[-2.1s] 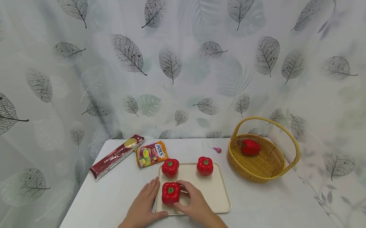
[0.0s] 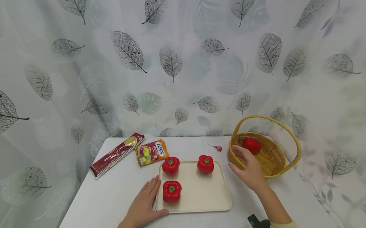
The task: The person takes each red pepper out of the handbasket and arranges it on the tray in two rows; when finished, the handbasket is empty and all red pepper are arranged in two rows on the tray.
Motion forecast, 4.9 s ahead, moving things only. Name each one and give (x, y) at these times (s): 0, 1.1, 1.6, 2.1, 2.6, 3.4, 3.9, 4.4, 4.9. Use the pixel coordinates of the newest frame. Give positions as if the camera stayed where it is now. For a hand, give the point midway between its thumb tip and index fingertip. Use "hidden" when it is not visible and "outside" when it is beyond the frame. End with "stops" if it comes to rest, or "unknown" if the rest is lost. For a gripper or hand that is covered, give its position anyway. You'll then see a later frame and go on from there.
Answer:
red bell pepper: (252, 146) (250, 145) (249, 145) (248, 146) (249, 147) (249, 149) (249, 148) (248, 148) (242, 151)
right hand: (232, 155) (249, 143) (250, 142) (251, 144) (251, 144) (255, 148) (254, 146) (254, 147) (247, 150)

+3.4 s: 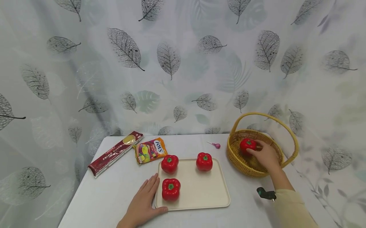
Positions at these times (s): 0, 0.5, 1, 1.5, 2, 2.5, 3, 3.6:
red bell pepper: (248, 146) (247, 145) (246, 146) (240, 148) (230, 159) (220, 171) (211, 183) (210, 187)
right hand: (253, 145) (252, 143) (252, 144) (245, 148) (234, 159) (223, 170) (214, 182) (212, 185)

